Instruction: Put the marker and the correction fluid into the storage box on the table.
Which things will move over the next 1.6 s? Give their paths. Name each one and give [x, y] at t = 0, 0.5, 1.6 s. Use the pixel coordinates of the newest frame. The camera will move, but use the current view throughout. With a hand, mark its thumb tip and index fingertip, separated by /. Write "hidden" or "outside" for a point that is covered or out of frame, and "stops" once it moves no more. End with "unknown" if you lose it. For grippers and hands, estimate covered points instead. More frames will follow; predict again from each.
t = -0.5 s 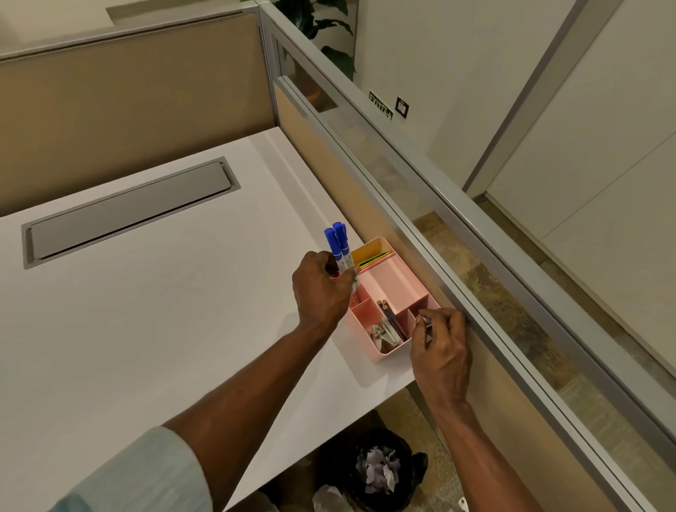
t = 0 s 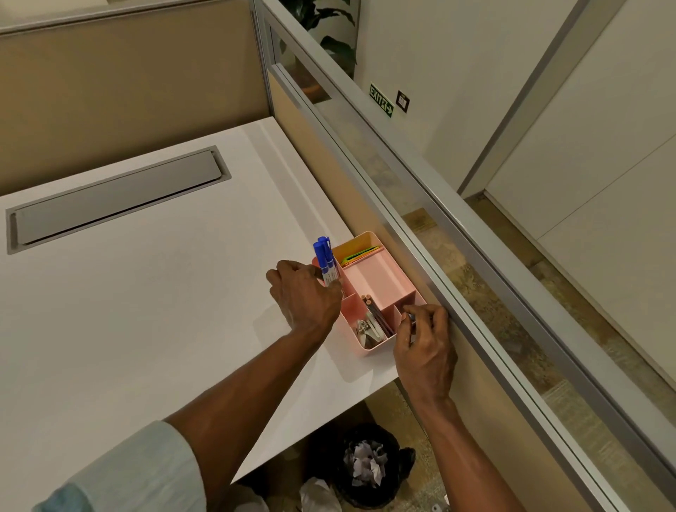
left hand: [338, 274]/[315, 272] [340, 273]/[320, 274] [331, 258]/[308, 279]

